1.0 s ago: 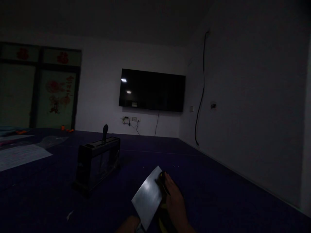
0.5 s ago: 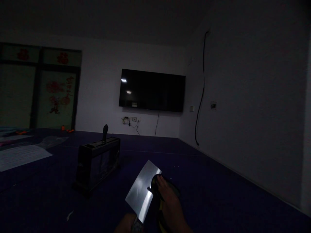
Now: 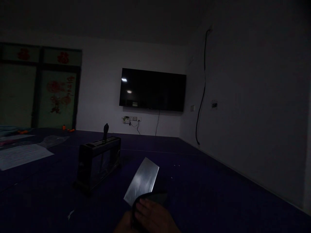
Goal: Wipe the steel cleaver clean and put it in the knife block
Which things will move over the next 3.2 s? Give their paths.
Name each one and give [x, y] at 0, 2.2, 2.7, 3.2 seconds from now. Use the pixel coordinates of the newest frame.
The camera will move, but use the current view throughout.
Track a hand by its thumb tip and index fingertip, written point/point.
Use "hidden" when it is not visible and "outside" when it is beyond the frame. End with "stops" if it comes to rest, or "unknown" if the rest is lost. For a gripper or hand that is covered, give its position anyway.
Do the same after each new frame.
dark cleaning cloth: [149, 203] [150, 198] [146, 202] [151, 197]
left hand: [142, 221]/outside [150, 230]/[149, 229] [148, 210]/[151, 219] [150, 232]/[147, 223]
right hand: [142, 225]/[135, 215] [151, 215]/[140, 203] [140, 226]/[132, 216] [158, 210]/[144, 195]

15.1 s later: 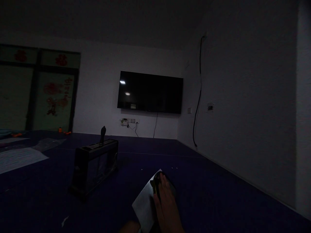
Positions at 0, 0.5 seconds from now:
right hand: [154, 195]/[158, 177] [149, 201]/[152, 182]

